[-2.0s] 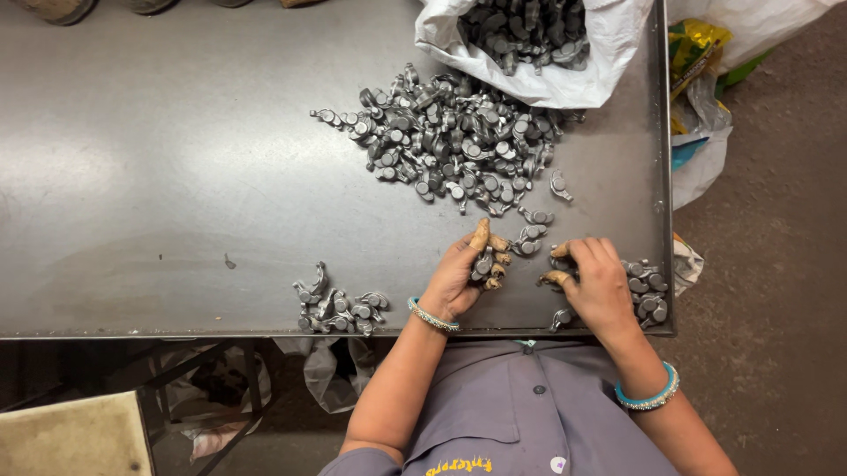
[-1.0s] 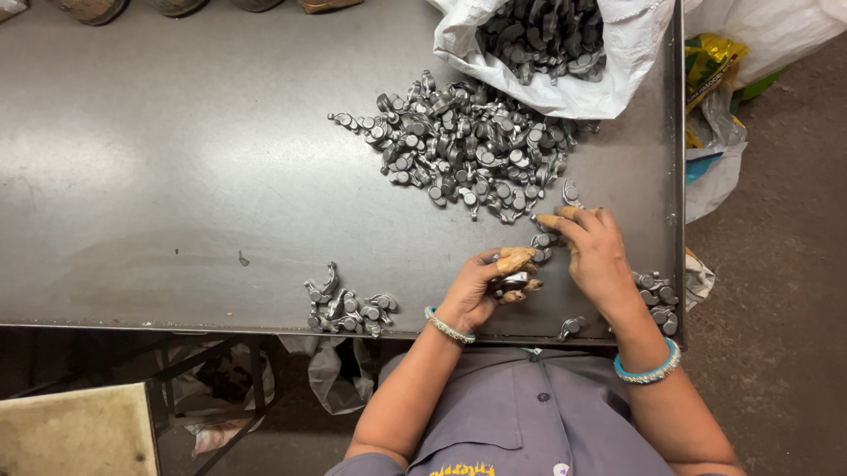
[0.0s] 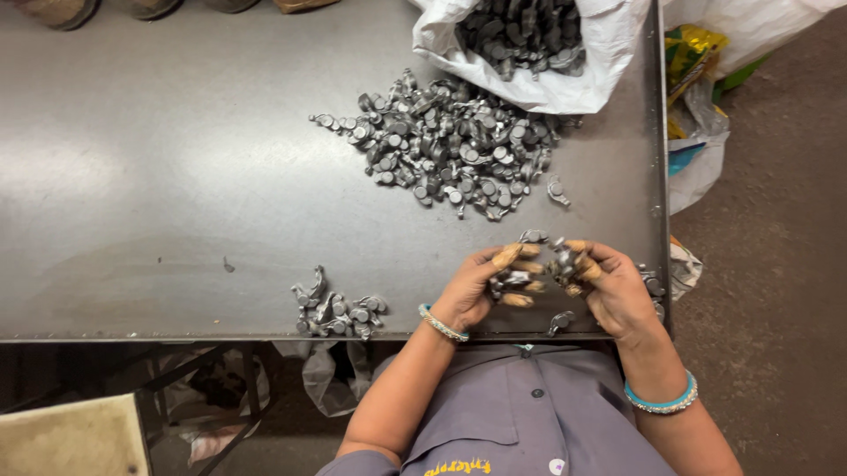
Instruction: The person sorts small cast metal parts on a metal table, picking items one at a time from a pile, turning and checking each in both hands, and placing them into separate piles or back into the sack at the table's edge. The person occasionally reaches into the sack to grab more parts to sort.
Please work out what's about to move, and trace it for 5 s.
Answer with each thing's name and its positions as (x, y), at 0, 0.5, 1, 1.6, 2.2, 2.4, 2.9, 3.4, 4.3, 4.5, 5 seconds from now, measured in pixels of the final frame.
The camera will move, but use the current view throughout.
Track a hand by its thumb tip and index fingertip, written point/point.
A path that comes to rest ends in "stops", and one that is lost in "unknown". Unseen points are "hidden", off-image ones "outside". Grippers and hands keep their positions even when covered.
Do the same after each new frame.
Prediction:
handful of cast metal parts: (508, 282) (489, 291) (513, 279) (483, 271) (515, 276) (525, 222) hidden hidden hidden hidden hidden
cast metal rocker part: (533, 237) (533, 234) (550, 243) hidden hidden hidden hidden hidden hidden hidden hidden
cast metal rocker part: (526, 251) (526, 251) (536, 245) (548, 237) (532, 270) hidden hidden hidden hidden hidden hidden
cast metal rocker part: (557, 192) (557, 192) (557, 192) (557, 192) (557, 192) (557, 192) (544, 201) (549, 255) hidden hidden hidden
cast metal rocker part: hidden hidden hidden hidden hidden hidden hidden hidden (507, 198) (532, 218) (533, 248)
left hand: (506, 251)/(529, 250) (499, 272)/(511, 264) (512, 241)/(536, 244) (463, 233)/(500, 239) (523, 250)/(536, 241) (527, 190)/(543, 181) (562, 87)/(547, 47) (528, 270)/(524, 257) (472, 220)/(459, 181) (473, 225)/(461, 188) (479, 230)/(471, 202)
right hand: (574, 260)/(559, 246) (553, 241)/(540, 215) (570, 254)/(557, 235) (560, 236)/(553, 221) (541, 263)/(541, 247) (570, 222)/(579, 199) (547, 200)/(548, 191) (571, 255)/(576, 231) (526, 200)/(503, 182) (531, 233)/(526, 204) (536, 262)/(538, 228)

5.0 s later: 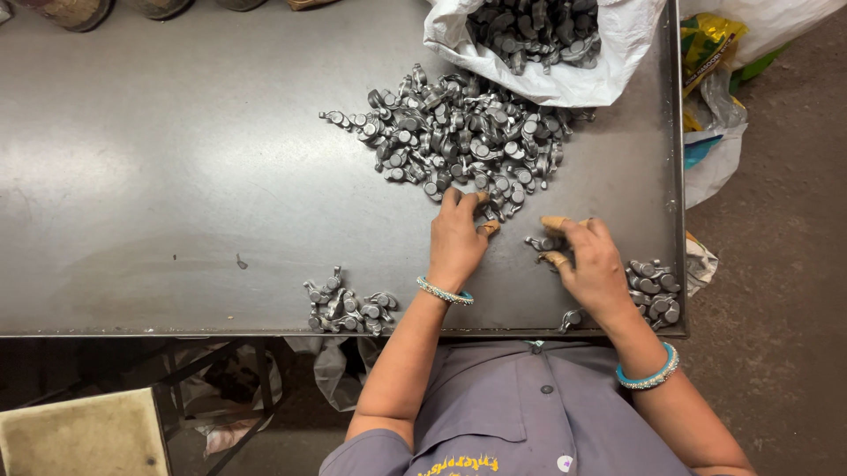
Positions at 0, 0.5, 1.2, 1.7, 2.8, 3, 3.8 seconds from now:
cast metal rocker part: hidden (514, 206) (572, 256) (595, 251) hidden hidden hidden
cast metal rocker part: hidden hidden hidden (526, 232) (527, 240) (527, 240) (542, 238)
left hand: (490, 226)/(482, 198) (478, 221)/(459, 187) (491, 228)/(473, 198) (520, 245)/(512, 216) (470, 216)/(502, 241) (480, 218)/(514, 240) (510, 246)/(502, 229)
right hand: (547, 257)/(549, 224) (524, 225)/(512, 196) (589, 267)/(568, 234) (603, 263)/(584, 238) (589, 238)/(567, 214) (583, 240)/(567, 214) (556, 242)/(552, 219)

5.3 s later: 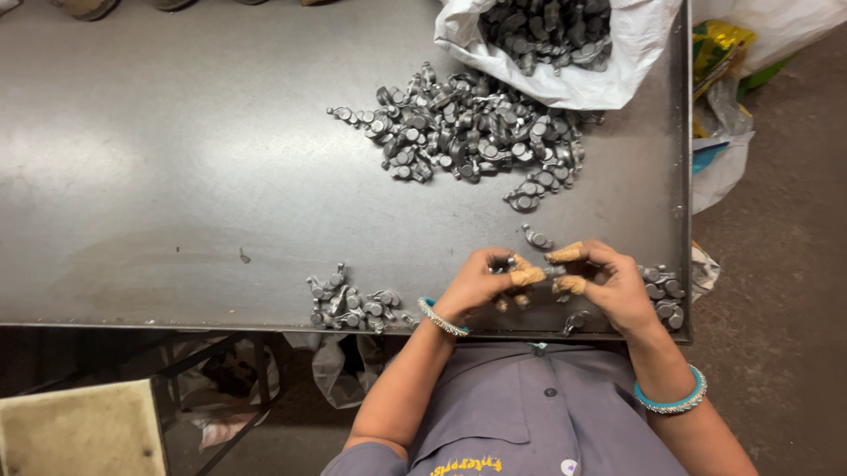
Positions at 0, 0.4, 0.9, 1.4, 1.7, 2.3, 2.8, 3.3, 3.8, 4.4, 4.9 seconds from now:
handful of cast metal parts: (504, 275) (390, 296) (431, 258) (512, 263) (473, 229) (512, 239) (514, 265) (487, 266) (499, 273) (510, 277) (495, 274)
cast metal rocker part: (553, 272) (416, 322) hidden hidden hidden hidden hidden hidden hidden hidden hidden
cast metal rocker part: (536, 238) (535, 236) (579, 239) (515, 256) hidden hidden hidden hidden hidden hidden hidden
cast metal rocker part: (521, 202) (521, 202) (521, 202) (521, 202) (525, 225) (593, 254) (558, 261) hidden hidden hidden hidden
cast metal rocker part: hidden hidden hidden hidden hidden (540, 211) (545, 228) (551, 223) (569, 242) (547, 273) hidden
left hand: (531, 274)/(533, 273) (397, 303)/(393, 289) (461, 258)/(457, 263) (507, 225)/(533, 236) (495, 225)/(500, 206) (543, 253)/(541, 196) (524, 233)/(543, 241) (484, 227)/(511, 240) (497, 235)/(522, 247) (504, 240)/(535, 250) (490, 235)/(522, 245)
right hand: (560, 278)/(556, 251) (537, 252)/(545, 229) (594, 246)/(575, 233) (547, 232)/(541, 207) (532, 239)/(534, 214) (609, 260)/(588, 241) (574, 262)/(563, 244) (562, 232)/(564, 212) (582, 256)/(584, 236) (568, 267)/(566, 249) (573, 220)/(568, 196)

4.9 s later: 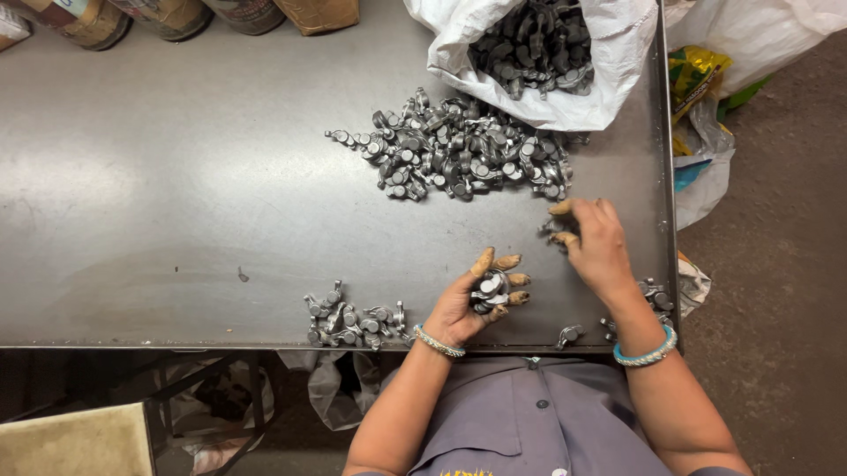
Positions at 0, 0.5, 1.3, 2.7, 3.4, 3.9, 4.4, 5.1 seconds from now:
large pile of cast metal parts: (466, 149) (466, 149) (466, 149) (499, 171) stops
cast metal rocker part: (559, 225) (584, 256) hidden hidden hidden hidden hidden hidden
cast metal rocker part: hidden hidden hidden (559, 249) (583, 259) (522, 258) hidden hidden
left hand: (484, 251)/(516, 261) (485, 253)/(517, 260) (551, 77)/(523, 36) (496, 264)/(474, 223) (523, 283)/(511, 272) (497, 260)/(525, 273) (498, 276)/(493, 255) (540, 280)/(534, 254)
right hand: (565, 236)/(559, 212) (597, 263)/(583, 239) (566, 74)/(596, 37) (557, 265)/(557, 240) (603, 270)/(589, 249) (553, 277)/(549, 256) (578, 273)/(574, 245) (603, 275)/(607, 248)

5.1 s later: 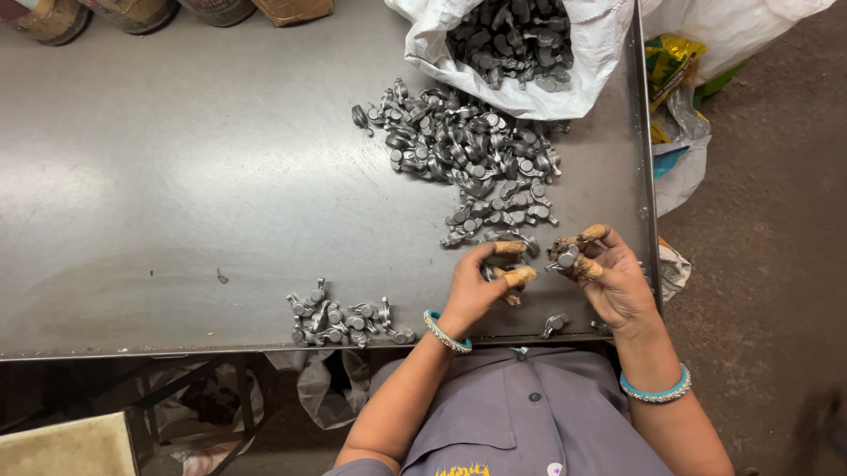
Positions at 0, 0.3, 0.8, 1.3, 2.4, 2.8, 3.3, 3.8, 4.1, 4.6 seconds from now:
cast metal rocker part: (566, 258) (557, 263) (544, 268) (534, 272) hidden hidden hidden hidden hidden hidden
cast metal rocker part: (531, 247) (531, 247) (531, 247) (531, 247) (536, 240) (544, 243) (548, 257) hidden hidden hidden
cast metal rocker part: hidden hidden hidden hidden (520, 265) (520, 265) (520, 265) (535, 259) (557, 257) hidden
handful of cast metal parts: hidden hidden hidden hidden hidden (472, 287) (482, 289) (443, 276) (464, 278) (467, 274)
left hand: (526, 271)/(519, 245) (533, 282)/(529, 267) (517, 272)/(530, 276) (508, 270)/(518, 271) (461, 264)/(460, 251) (486, 270)/(487, 255) (492, 252)/(513, 261) (435, 239)/(457, 251) (461, 242)/(484, 254) (462, 242)/(484, 247)
right hand: (587, 264)/(590, 236) (579, 268)/(582, 238) (561, 266)/(553, 249) (545, 283)/(543, 259) (549, 253)/(551, 230) (550, 255)/(554, 235) (565, 261)/(552, 248) (518, 268)/(522, 243) (572, 256)/(552, 235) (521, 229)/(513, 207)

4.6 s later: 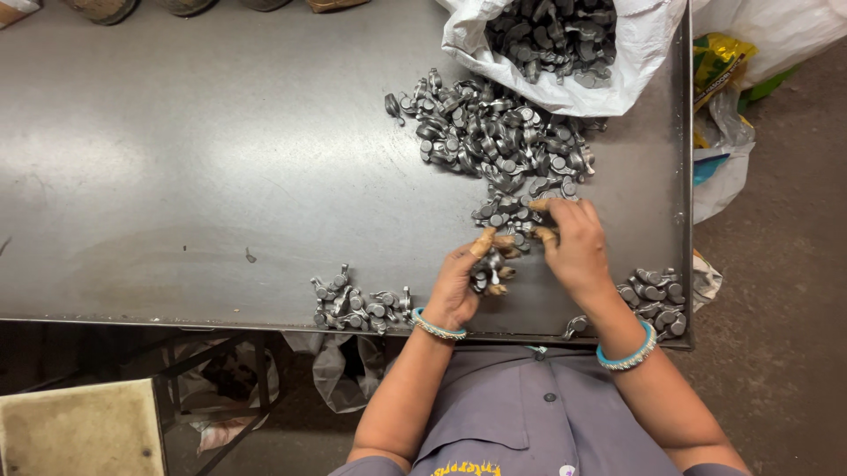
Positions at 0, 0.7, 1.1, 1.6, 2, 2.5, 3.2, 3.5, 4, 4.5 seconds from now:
small pile of cast metal parts: (359, 305) (359, 305) (359, 305) (359, 305) (359, 305) (359, 305) (359, 305) (359, 305) (354, 300) (343, 295)
handful of cast metal parts: (488, 270) (511, 278) (495, 272) (488, 276) (511, 233) hidden hidden hidden hidden hidden
cast metal rocker part: (540, 219) (542, 250) hidden hidden hidden hidden hidden hidden hidden hidden
cast metal rocker part: hidden (523, 232) (529, 231) (539, 249) hidden hidden hidden hidden hidden hidden
cast metal rocker part: hidden hidden hidden hidden hidden (516, 248) (566, 266) (584, 261) (566, 275) hidden
left hand: (485, 237)/(507, 243) (525, 258)/(531, 254) (481, 231)/(510, 244) (481, 241)/(508, 246) (494, 191)/(529, 203) (476, 68)/(463, 50) (456, 195)/(441, 119) (487, 227)/(461, 157) (463, 280)/(435, 245) (408, 272)/(398, 250)
right hand: (546, 228)/(540, 205) (566, 257)/(561, 240) (546, 249)/(533, 221) (557, 247)/(544, 234) (558, 243)/(557, 227) (510, 276)/(518, 240) (579, 262)/(562, 243) (596, 261)/(573, 250) (573, 275)/(559, 268) (536, 248)/(538, 224)

